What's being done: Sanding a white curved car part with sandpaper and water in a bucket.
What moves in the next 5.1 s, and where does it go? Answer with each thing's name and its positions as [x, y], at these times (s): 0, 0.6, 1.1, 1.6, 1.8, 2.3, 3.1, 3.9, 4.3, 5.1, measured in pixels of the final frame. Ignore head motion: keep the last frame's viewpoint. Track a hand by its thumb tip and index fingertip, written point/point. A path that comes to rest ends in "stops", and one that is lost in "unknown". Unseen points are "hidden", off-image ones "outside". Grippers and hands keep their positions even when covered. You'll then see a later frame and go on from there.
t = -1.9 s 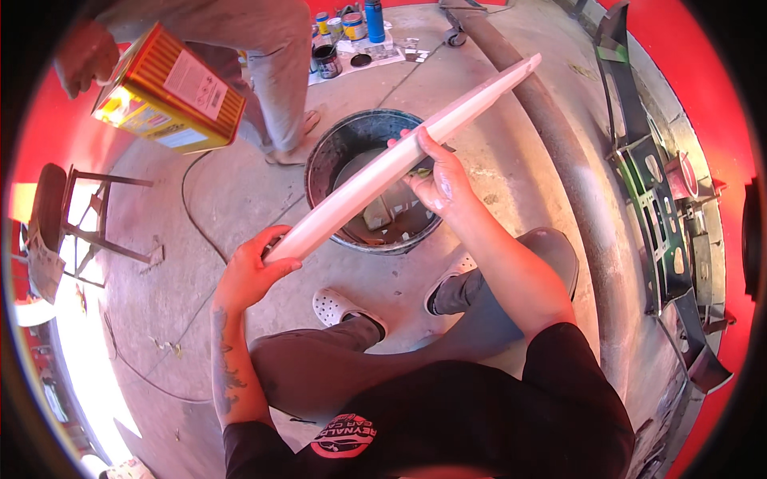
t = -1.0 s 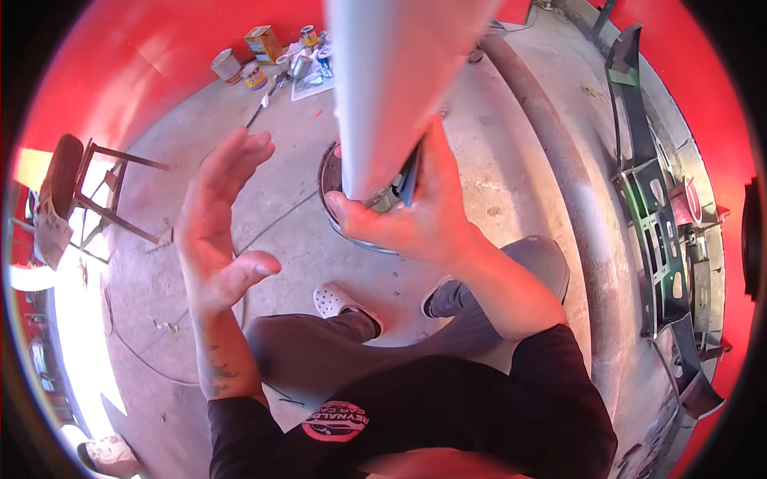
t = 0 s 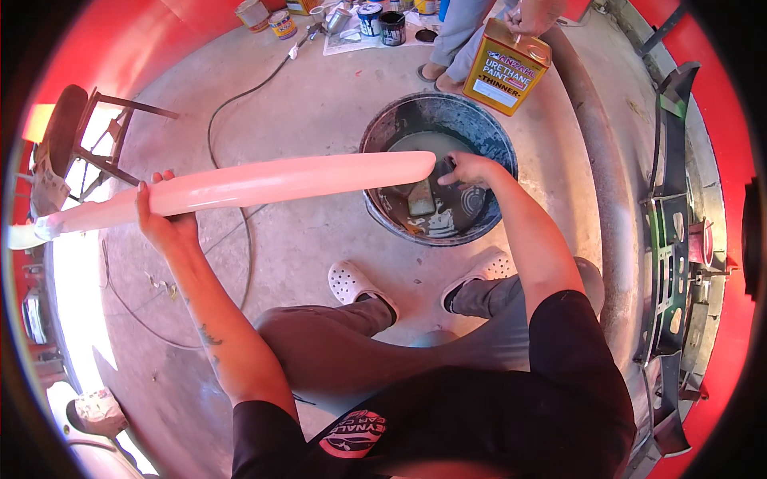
white curved car part: [222, 187] [255, 174] [339, 140] [384, 152] [397, 150] [402, 152] [403, 154] [405, 163] [398, 161] [390, 160]
dark sandpaper piece: [445, 170] [497, 148] [555, 125] [501, 153] [504, 153] [470, 162] [542, 169] [490, 163] [526, 158] [542, 156]
left hand: [142, 185]/[148, 181] [165, 162]/[170, 162] [244, 133]/[256, 134] [299, 142]/[320, 158] [341, 159]/[326, 176] [406, 170]/[401, 145] [403, 169]/[403, 144] [399, 171]/[407, 144] [396, 170]/[404, 145] [402, 172]/[403, 151]
right hand: [435, 184]/[438, 164] [430, 197]/[431, 195] [540, 131]/[542, 112] [491, 154]/[502, 130] [497, 153]/[505, 131] [456, 171]/[472, 141] [531, 167]/[548, 158] [476, 180]/[489, 155] [513, 179]/[518, 148] [543, 172]/[542, 152]

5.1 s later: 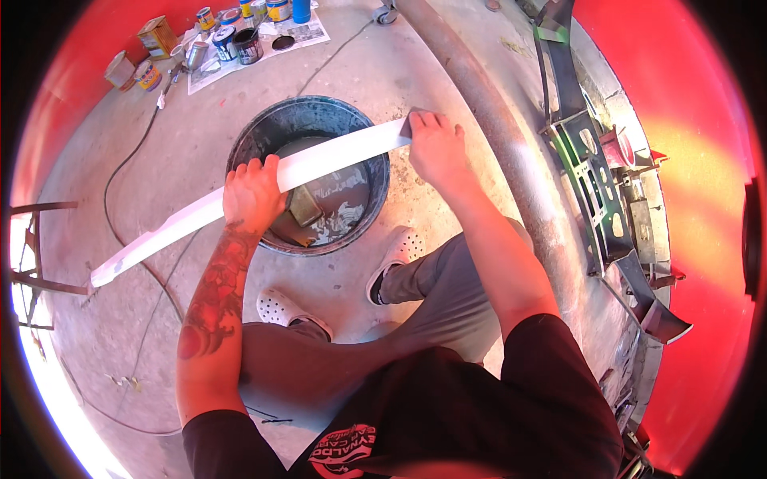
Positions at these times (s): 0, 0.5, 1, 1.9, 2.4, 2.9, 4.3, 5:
dark sandpaper piece: [415, 123] [358, 145] [361, 144] [428, 118] [413, 130] [425, 118] [359, 150] [408, 123]
right hand: [420, 139]/[414, 119] [360, 163]/[357, 140] [371, 162]/[360, 140] [425, 138]/[427, 112] [417, 149]/[417, 119] [413, 124]/[426, 112] [351, 180]/[352, 143] [402, 124]/[415, 109]

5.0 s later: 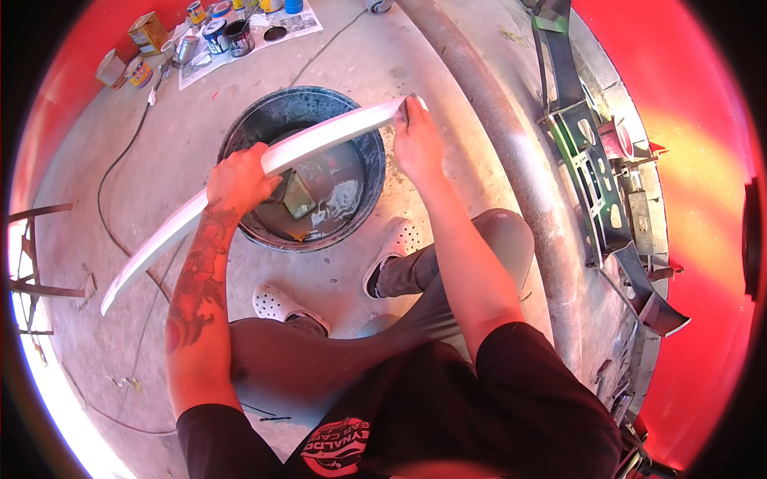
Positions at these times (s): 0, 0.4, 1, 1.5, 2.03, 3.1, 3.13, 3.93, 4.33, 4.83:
dark sandpaper piece: [406, 111] [411, 112] [372, 126] [349, 137] [380, 120] [335, 141] [352, 124] [404, 97] [413, 94] [391, 105]
right hand: [400, 112]/[413, 97] [405, 110]/[415, 99] [363, 151]/[369, 113] [345, 155]/[348, 120] [374, 130]/[381, 105] [348, 156]/[337, 125] [363, 143]/[356, 112] [403, 108]/[401, 94] [401, 99]/[408, 90] [391, 110]/[403, 95]

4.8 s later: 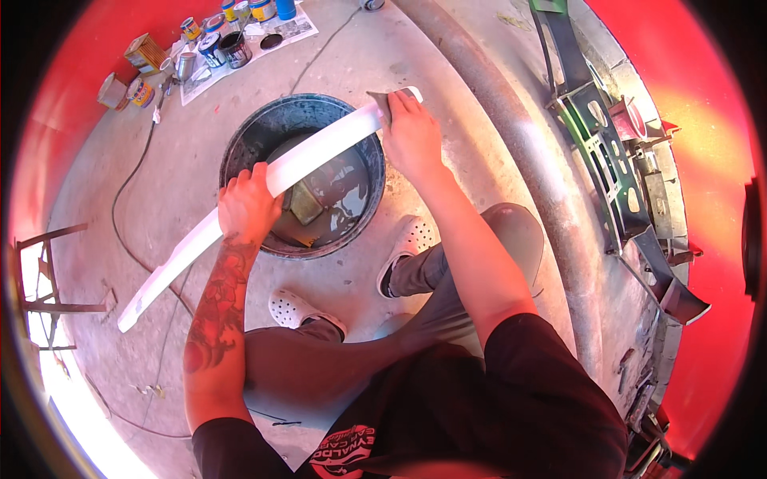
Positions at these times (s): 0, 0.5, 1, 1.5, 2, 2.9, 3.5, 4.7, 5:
dark sandpaper piece: [385, 105] [392, 101] [415, 101] [406, 106] [388, 103] [352, 133] [409, 95] [403, 99] [409, 101]
right hand: [385, 110]/[396, 93] [391, 105]/[401, 92] [403, 95]/[409, 88] [399, 101]/[406, 92] [373, 126]/[382, 97] [358, 152]/[347, 124] [399, 95]/[406, 88] stops

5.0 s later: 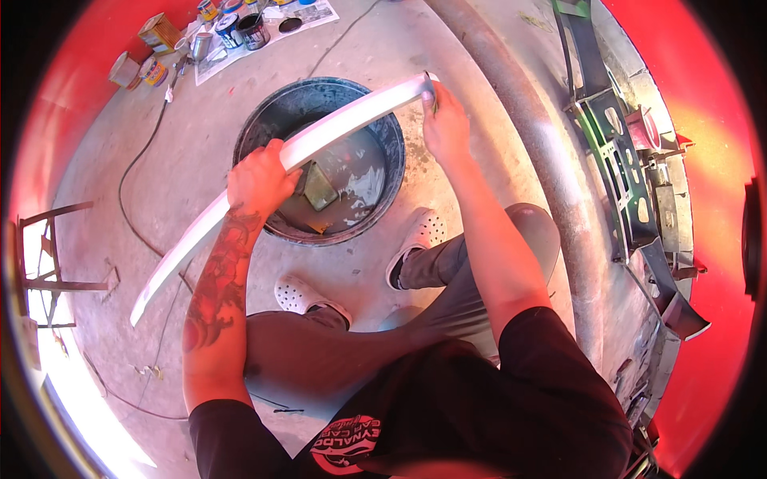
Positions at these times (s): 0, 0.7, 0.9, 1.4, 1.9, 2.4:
white curved car part: [273, 164] [270, 171] [268, 171] [262, 179] stops
dark sandpaper piece: [430, 93] [341, 140] [381, 113] [350, 137] [338, 142] [377, 113]
right hand: [423, 88]/[428, 82] [356, 159]/[350, 120] [387, 134]/[383, 102] [367, 147]/[353, 118] [365, 146]/[349, 118] [377, 131]/[369, 105]

